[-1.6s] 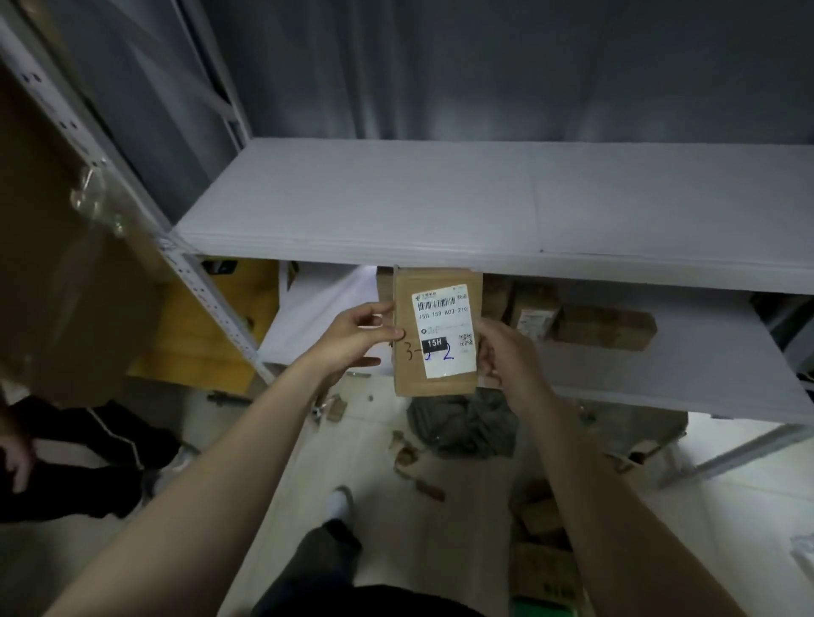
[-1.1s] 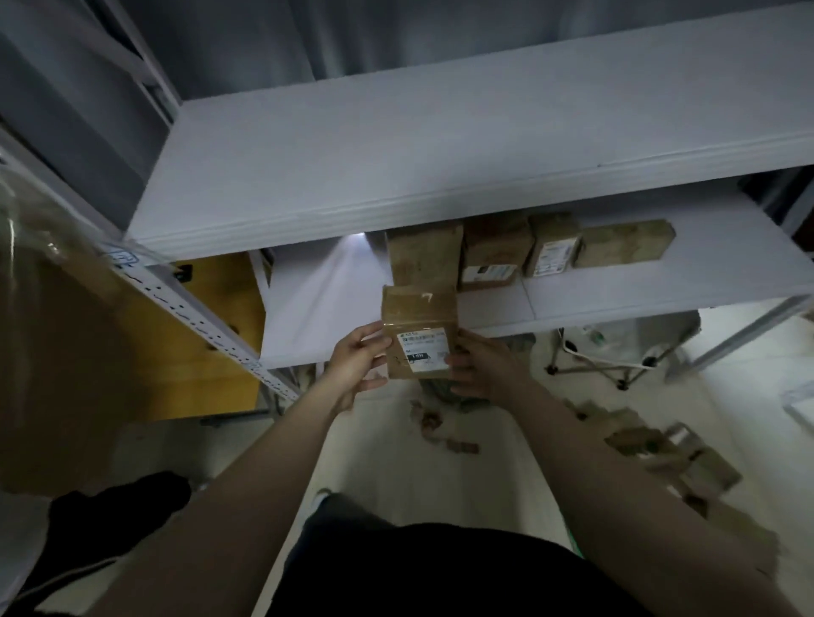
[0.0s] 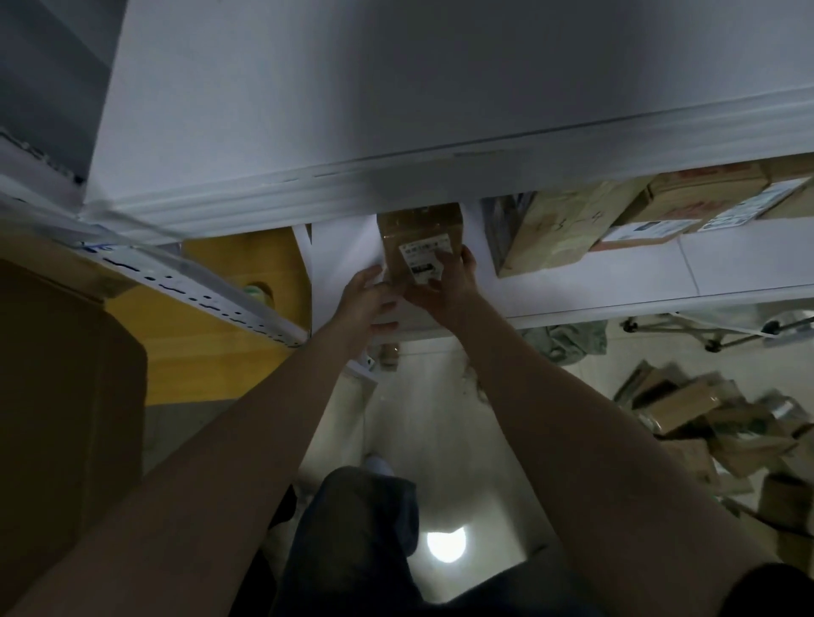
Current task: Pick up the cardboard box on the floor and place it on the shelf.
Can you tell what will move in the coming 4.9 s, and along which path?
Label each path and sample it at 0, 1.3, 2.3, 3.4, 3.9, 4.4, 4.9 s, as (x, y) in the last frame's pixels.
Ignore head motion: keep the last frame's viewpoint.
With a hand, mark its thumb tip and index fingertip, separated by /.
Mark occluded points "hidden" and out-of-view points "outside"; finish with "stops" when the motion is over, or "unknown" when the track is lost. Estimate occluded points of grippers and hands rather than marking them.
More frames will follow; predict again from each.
small cardboard box with 15H label: (421, 242) hidden hidden hidden (708, 313) hidden hidden
left hand: (397, 288)/(382, 271) outside (794, 578)/(770, 588) outside outside unknown
right hand: (433, 257)/(453, 247) outside outside outside outside unknown

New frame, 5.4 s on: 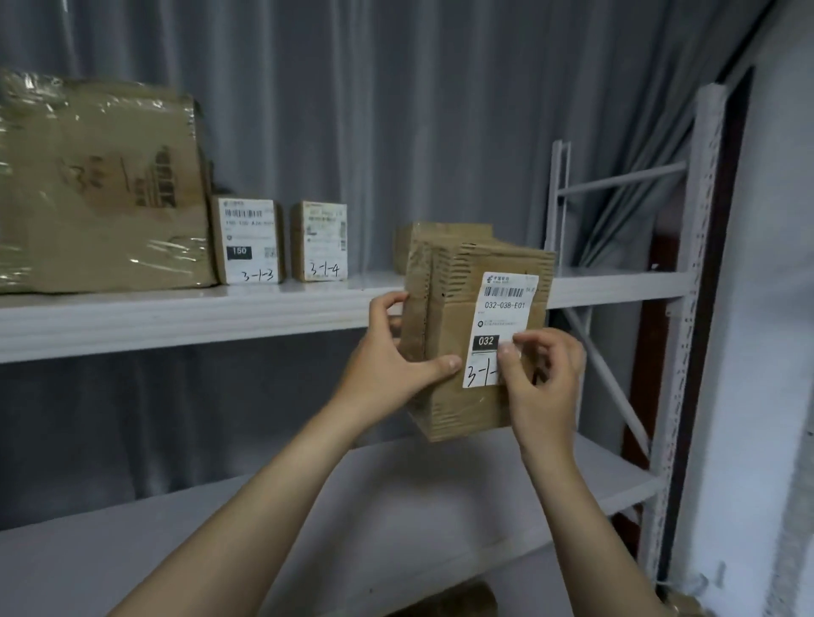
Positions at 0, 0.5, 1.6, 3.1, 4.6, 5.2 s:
cardboard box marked 3-1-13: (477, 337) (560, 200) (536, 220) hidden hidden hidden
left hand: (461, 364)/(413, 295) (558, 222)/(508, 188) (523, 233)/(522, 228) outside outside outside
right hand: (500, 344)/(516, 336) (566, 244)/(580, 220) (525, 241)/(530, 233) outside outside outside

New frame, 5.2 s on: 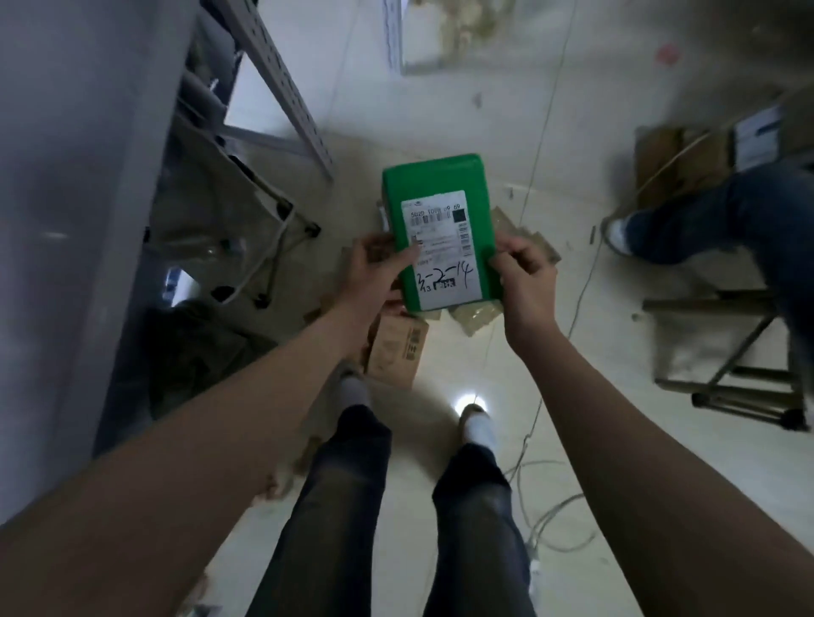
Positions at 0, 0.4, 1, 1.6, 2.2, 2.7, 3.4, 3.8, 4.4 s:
green box with white label: (440, 234) outside hidden hidden hidden hidden hidden hidden hidden
cardboard box marked 3-3-3 in blue: (520, 281) (520, 281) (520, 281) (520, 281) (520, 281) (520, 281) (520, 281) (520, 281) (530, 295)
right hand: (489, 261)/(488, 253) outside unknown

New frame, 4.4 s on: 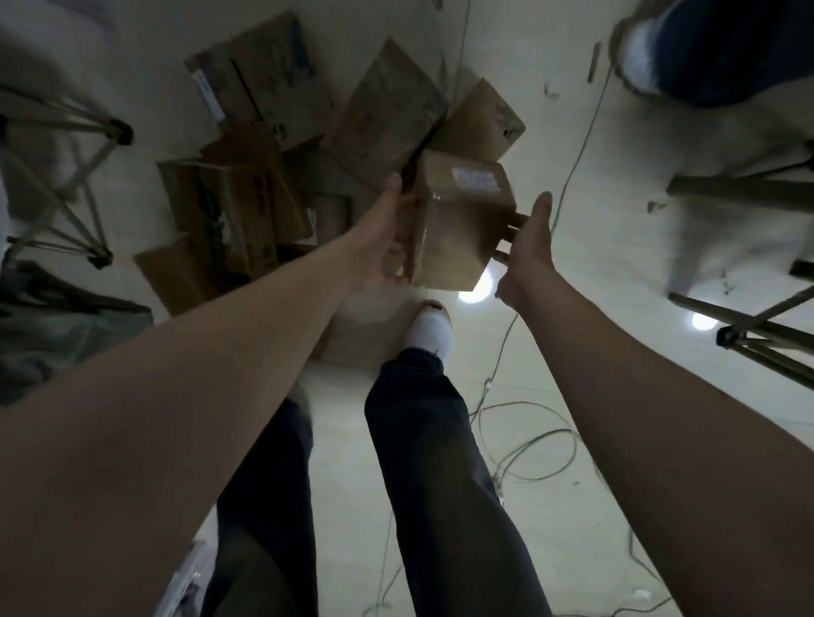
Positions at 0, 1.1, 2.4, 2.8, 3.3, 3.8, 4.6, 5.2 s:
cardboard box marked 3-3-3 in blue: (458, 219) hidden hidden outside outside outside outside outside

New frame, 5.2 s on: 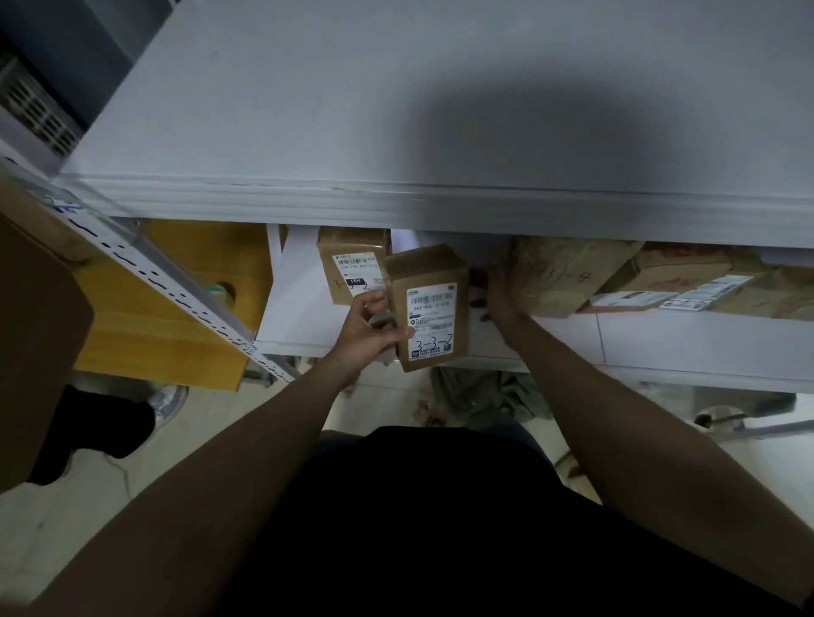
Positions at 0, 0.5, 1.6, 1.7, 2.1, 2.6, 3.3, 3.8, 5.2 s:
cardboard box marked 3-3-3 in blue: (427, 307) (467, 305) (460, 279) stops
printed cardboard box marked 3-2-11: (595, 539) (595, 539) (595, 539) (595, 539) (595, 539) (595, 539) (600, 548) (599, 568) hidden
left hand: (412, 332)/(386, 298) (434, 336)/(421, 298) (391, 350)/(398, 338) (411, 346)/(419, 339) (593, 448)/(605, 448) outside (618, 539)/(619, 525) (622, 526)/(612, 543) unknown
right hand: (492, 263)/(469, 277) (514, 313)/(491, 317) unknown

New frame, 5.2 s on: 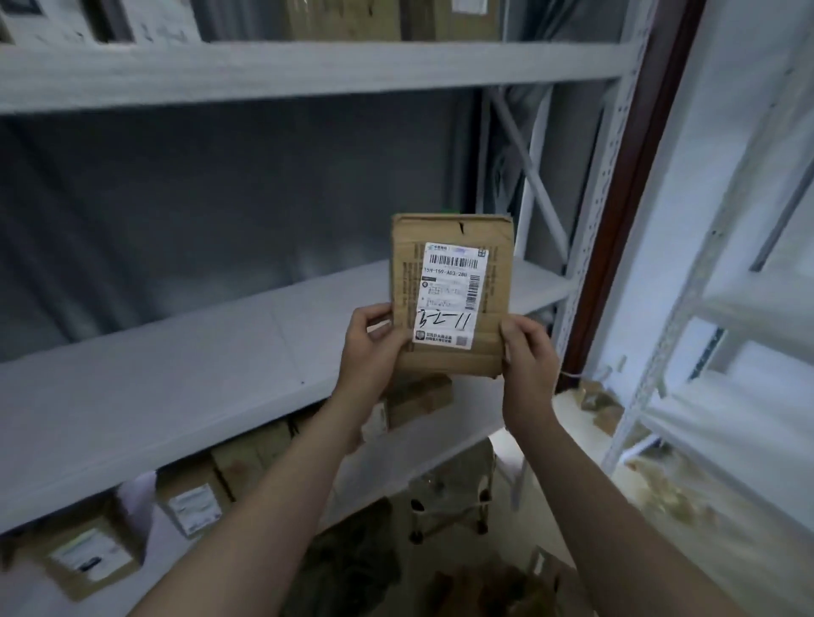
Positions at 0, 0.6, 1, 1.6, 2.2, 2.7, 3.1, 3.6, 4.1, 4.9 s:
printed cardboard box marked 3-2-11: (452, 294) (277, 327) (330, 295) (355, 257) (332, 258) hidden hidden hidden hidden hidden
small box wrapped in yellowish tape: outside outside outside outside outside outside outside outside outside (601, 570)
left hand: (415, 323)/(395, 307) (272, 369)/(247, 351) (327, 344)/(303, 326) (325, 316)/(322, 307) (345, 362)/(364, 353) (542, 541)/(558, 549) outside outside outside (601, 564)/(590, 563)
right hand: (505, 323)/(501, 322) (336, 349)/(333, 340) (373, 328)/(386, 329) (379, 291)/(381, 282) (446, 361)/(440, 357) outside outside outside outside (628, 601)/(624, 583)

